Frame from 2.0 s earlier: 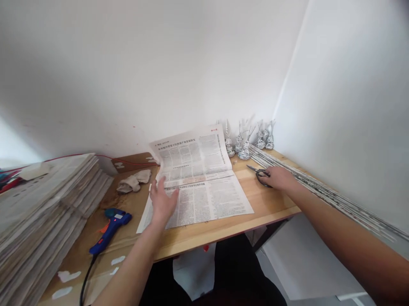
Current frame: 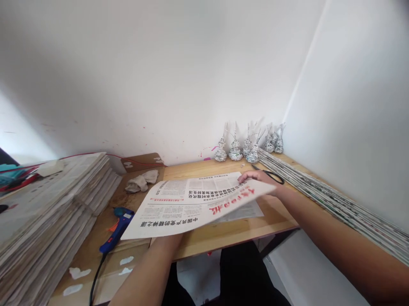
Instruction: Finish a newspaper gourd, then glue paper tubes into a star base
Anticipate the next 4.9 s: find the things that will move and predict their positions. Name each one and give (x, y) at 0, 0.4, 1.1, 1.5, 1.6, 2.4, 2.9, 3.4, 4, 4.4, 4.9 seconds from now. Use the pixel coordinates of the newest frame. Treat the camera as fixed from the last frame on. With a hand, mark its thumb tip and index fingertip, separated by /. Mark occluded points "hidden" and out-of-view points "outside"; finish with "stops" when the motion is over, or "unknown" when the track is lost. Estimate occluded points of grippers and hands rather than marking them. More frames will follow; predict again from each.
newspaper sheet: (198, 202) (205, 213) (217, 210) (218, 215) (217, 216) (237, 218) (227, 206) (216, 182) (217, 203) (219, 203) (224, 212)
right hand: (243, 185)/(241, 184) (245, 178)/(243, 177) (233, 179)/(235, 171) (236, 186)/(230, 188) (239, 185)/(233, 188) (280, 205)/(262, 193) (268, 187)/(266, 186) (259, 173)/(271, 187) (250, 188)/(253, 187) (257, 188)/(255, 185) (267, 194)/(261, 196)

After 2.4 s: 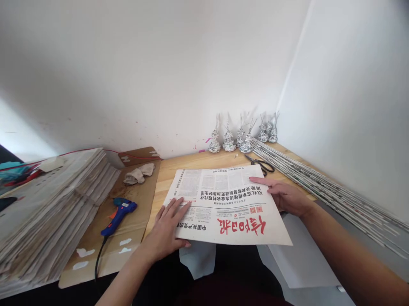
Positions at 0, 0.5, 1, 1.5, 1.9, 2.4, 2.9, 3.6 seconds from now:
newspaper sheet: (224, 204) (212, 193) (202, 172) (206, 191) (207, 191) (212, 199) (215, 202) (205, 190)
left hand: (186, 244)/(189, 204) (159, 208)/(164, 202) (167, 183)/(164, 179) (174, 190)/(173, 189) (170, 189)/(168, 184) (163, 194)/(163, 194) (159, 191)/(161, 193) (158, 181)/(174, 177)
right hand: (265, 192)/(251, 181) (254, 175)/(253, 174) (247, 162)/(257, 175) (240, 176)/(243, 176) (245, 176)/(244, 174) (255, 181)/(250, 184) (226, 191)/(224, 179) (210, 184)/(212, 180)

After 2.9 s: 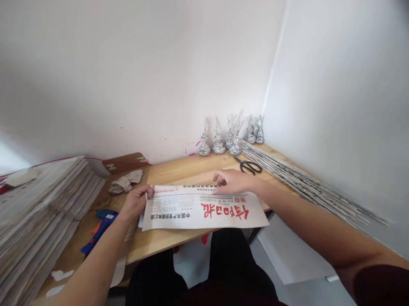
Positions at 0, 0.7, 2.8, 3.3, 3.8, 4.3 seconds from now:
newspaper sheet: (203, 207) (196, 194) (49, 153) (54, 146) (87, 146) (87, 146)
left hand: (148, 199)/(150, 200) (145, 188)/(162, 183) (40, 147)/(32, 146) (36, 150)/(21, 155) (171, 182)/(170, 176) (174, 187)/(177, 185)
right hand: (215, 194)/(214, 181) (200, 187)/(202, 184) (185, 187)/(191, 192) (186, 187)/(190, 191) (191, 183)/(195, 190) (262, 167)/(267, 158)

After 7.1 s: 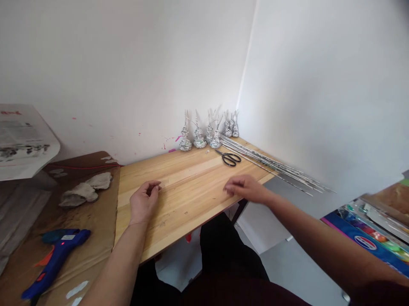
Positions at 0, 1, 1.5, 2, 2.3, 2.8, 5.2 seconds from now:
left hand: (158, 187)/(159, 184) (157, 188)/(159, 184) (159, 189)/(161, 186) (159, 189)/(161, 186) (159, 189)/(160, 186) (159, 189)/(160, 186) outside/(266, 300)
right hand: (226, 188)/(225, 193) (302, 166)/(301, 167) unknown

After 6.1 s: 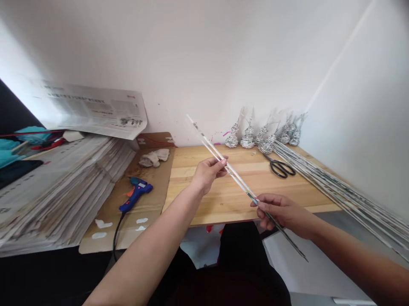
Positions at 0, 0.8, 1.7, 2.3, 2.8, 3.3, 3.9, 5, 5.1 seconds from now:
paper tube with green marks: (243, 190) (231, 187) (222, 186) (223, 186) (223, 185) (223, 185) (223, 185) (220, 181) (220, 181)
grey printed paper tube: (245, 186) (234, 180) (246, 178) stops
left hand: (230, 161)/(228, 159) (216, 158)/(213, 162) (216, 159)/(214, 157) stops
right hand: (257, 203)/(254, 206) (228, 177)/(235, 188) (309, 178)/(309, 179) (314, 176)/(314, 179) (330, 177)/(328, 180) (315, 168)/(314, 169) (308, 165)/(312, 168) (309, 168)/(317, 170) (306, 168)/(311, 171)

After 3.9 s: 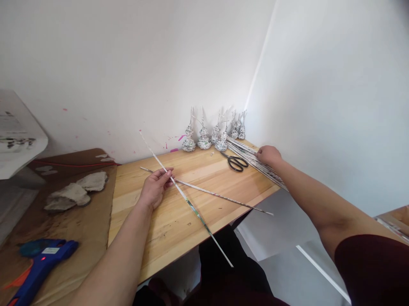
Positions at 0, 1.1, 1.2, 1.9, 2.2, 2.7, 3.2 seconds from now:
thin white paper tube: hidden hidden hidden hidden hidden (277, 147) (268, 144)
right hand: (255, 155)/(258, 157) (257, 158)/(262, 159) (255, 159)/(258, 160) (261, 160)/(261, 159) (262, 158)/(262, 158) (272, 141)/(272, 144) (260, 139)/(265, 142)

